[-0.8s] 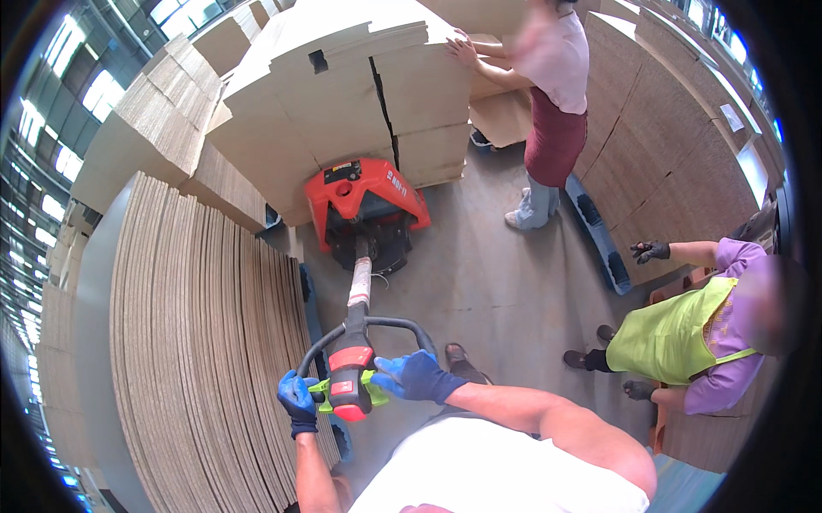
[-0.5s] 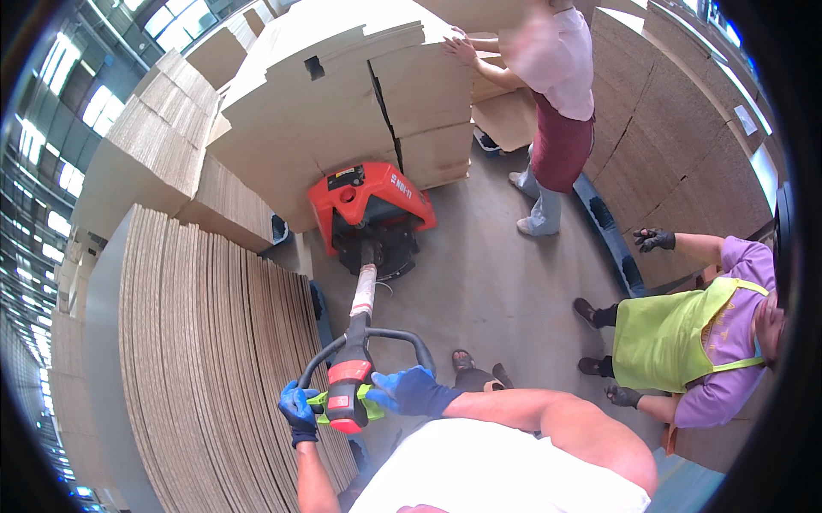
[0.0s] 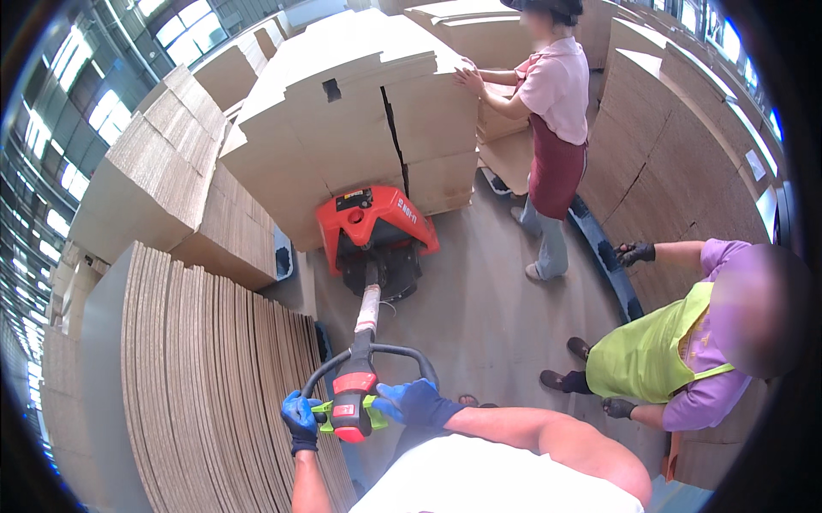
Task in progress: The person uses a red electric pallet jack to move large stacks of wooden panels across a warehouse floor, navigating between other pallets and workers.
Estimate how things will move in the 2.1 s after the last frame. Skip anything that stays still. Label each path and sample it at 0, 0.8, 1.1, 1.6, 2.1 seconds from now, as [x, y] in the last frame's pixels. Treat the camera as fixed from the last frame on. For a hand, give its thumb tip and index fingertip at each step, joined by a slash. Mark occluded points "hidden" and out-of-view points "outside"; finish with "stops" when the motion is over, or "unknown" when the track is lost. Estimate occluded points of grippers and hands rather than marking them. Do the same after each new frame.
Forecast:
red electric pallet jack: [375, 241] [364, 196] [361, 181] [359, 166] [357, 155]
large stack of notched tan panels: [357, 126] [347, 99] [343, 92] [341, 87] [339, 82]
left hand: [302, 399]/[316, 402] [269, 324]/[281, 334] [271, 308]/[283, 317] [274, 288]/[284, 298] [282, 269]/[292, 278]
right hand: [379, 406]/[385, 393] [329, 332]/[342, 332] [328, 309]/[340, 309] [328, 287]/[339, 289] [336, 266]/[347, 267]

